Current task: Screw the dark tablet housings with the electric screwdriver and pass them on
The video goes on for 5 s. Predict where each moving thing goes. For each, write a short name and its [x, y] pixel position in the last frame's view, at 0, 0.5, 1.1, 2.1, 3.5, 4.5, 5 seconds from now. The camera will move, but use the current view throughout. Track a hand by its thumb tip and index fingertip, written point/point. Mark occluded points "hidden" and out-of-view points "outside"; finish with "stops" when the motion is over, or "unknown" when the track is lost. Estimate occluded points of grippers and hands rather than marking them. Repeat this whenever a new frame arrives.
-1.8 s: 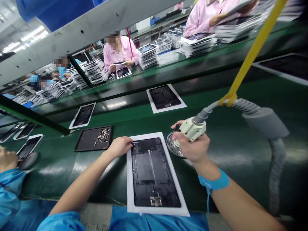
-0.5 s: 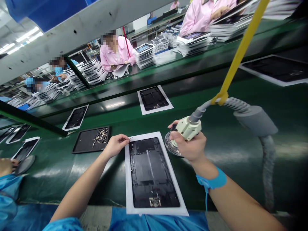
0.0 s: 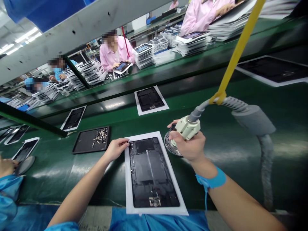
left hand: [129, 143]/[130, 142] [128, 144]/[131, 145] [132, 152]/[133, 148] [134, 140]/[135, 143] [131, 136]/[133, 138] [135, 140]/[137, 142] [142, 138]/[138, 141]
right hand: [169, 131]/[172, 126] [169, 131]/[172, 126] [170, 132]/[173, 126] [170, 125]/[175, 119] [127, 133]/[130, 127] [133, 128]/[137, 122] [168, 124]/[174, 119]

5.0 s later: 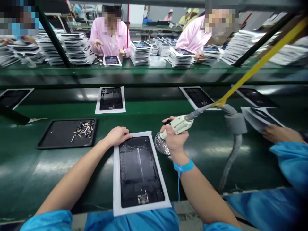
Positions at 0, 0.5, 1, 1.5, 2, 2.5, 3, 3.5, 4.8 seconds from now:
dark tablet housing on white sheet: [140, 170] [140, 170] [140, 170] [140, 170] [140, 170] [140, 170] [140, 170] [140, 170] [106, 94]
left hand: [131, 135]/[126, 138] [130, 118]/[127, 122] [130, 118]/[128, 122] [131, 119]/[129, 122] [131, 119]/[130, 122] [123, 145]/[116, 146] [115, 144]/[114, 142] [113, 115]/[113, 118] [95, 112]/[98, 113]
right hand: [165, 124]/[169, 120] [162, 123]/[167, 118] [162, 122]/[166, 119] [153, 153]/[151, 141] [143, 161]/[143, 149] [159, 147]/[157, 138] [169, 136]/[169, 131] [168, 134]/[167, 130] [164, 133]/[166, 127]

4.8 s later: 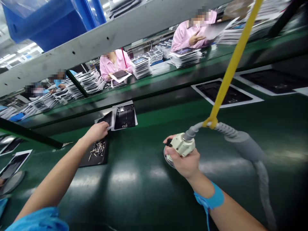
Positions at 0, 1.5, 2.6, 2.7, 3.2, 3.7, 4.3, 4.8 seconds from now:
dark tablet housing on white sheet: [105, 120] [109, 130] stops
left hand: [105, 132]/[109, 132] [98, 155]/[99, 157] [121, 156]/[121, 155] [121, 157]/[121, 157] [122, 159]/[122, 160] [126, 157]/[128, 157] [130, 155]/[131, 159] [132, 159]/[133, 155]

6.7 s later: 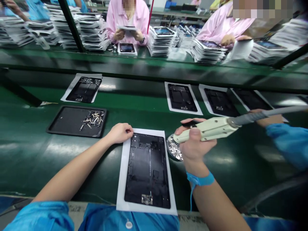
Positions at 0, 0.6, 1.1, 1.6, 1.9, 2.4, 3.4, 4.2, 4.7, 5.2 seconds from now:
dark tablet housing on white sheet: [148, 169] [148, 169] [148, 169] [148, 169] [147, 169] [147, 149] [148, 149] [147, 144] [147, 143] [142, 137]
left hand: [131, 133]/[132, 135] [134, 133]/[132, 137] [133, 133]/[132, 136] [129, 133]/[132, 134] [138, 130]/[138, 126] [148, 121]/[146, 123] [148, 120]/[146, 122] [148, 117]/[146, 119] [133, 133]/[124, 134] [121, 128]/[120, 130]
right hand: [188, 126]/[190, 122] [133, 122]/[137, 117] [133, 122]/[137, 116] [171, 124]/[177, 117] [199, 130]/[202, 124] [187, 130]/[193, 124] [188, 130]/[193, 125] [161, 164]/[160, 148] [166, 161]/[163, 146] [188, 141]/[190, 133]

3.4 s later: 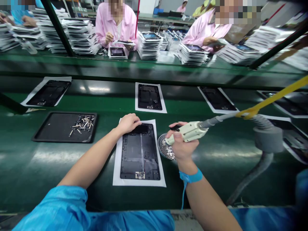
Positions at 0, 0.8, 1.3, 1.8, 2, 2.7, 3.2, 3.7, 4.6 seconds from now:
dark tablet housing on white sheet: [140, 151] [139, 146] [138, 146] [133, 140] [119, 112] [97, 92] stops
dark tablet housing on white sheet: [150, 97] [150, 97] [150, 97] [150, 97] [150, 97] [150, 97] [139, 94] [140, 169] [138, 175]
left hand: [140, 122]/[139, 124] [140, 119]/[138, 121] [126, 136]/[117, 138] [112, 132]/[112, 134] [98, 107]/[98, 107] [121, 108]/[123, 107] [128, 110]/[128, 111] [136, 206]/[138, 203] [74, 119]/[76, 120]
right hand: [174, 130]/[180, 125] [149, 165]/[149, 150] [154, 162]/[151, 147] [174, 141]/[176, 133] [174, 139]/[177, 132] [171, 137]/[172, 130] [170, 135]/[173, 128] [174, 132]/[176, 126] [174, 132]/[175, 127]

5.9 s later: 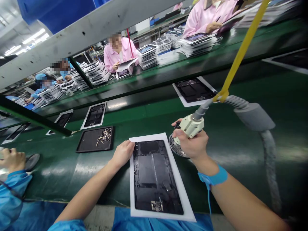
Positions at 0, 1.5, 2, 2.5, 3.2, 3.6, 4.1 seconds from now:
dark tablet housing on white sheet: [155, 175] [155, 175] [155, 175] [155, 175] [155, 175] [155, 175] [151, 155]
left hand: [133, 145]/[133, 149] [134, 138]/[136, 141] [134, 136]/[137, 138] [133, 134]/[136, 139] [134, 134]/[135, 139] [137, 136]/[138, 135] [148, 129]/[147, 131]
right hand: [174, 129]/[176, 124] [175, 125]/[179, 121] [174, 123]/[179, 119] [128, 133]/[130, 130] [127, 135]/[131, 130] [158, 124]/[163, 118] [177, 123]/[181, 118]

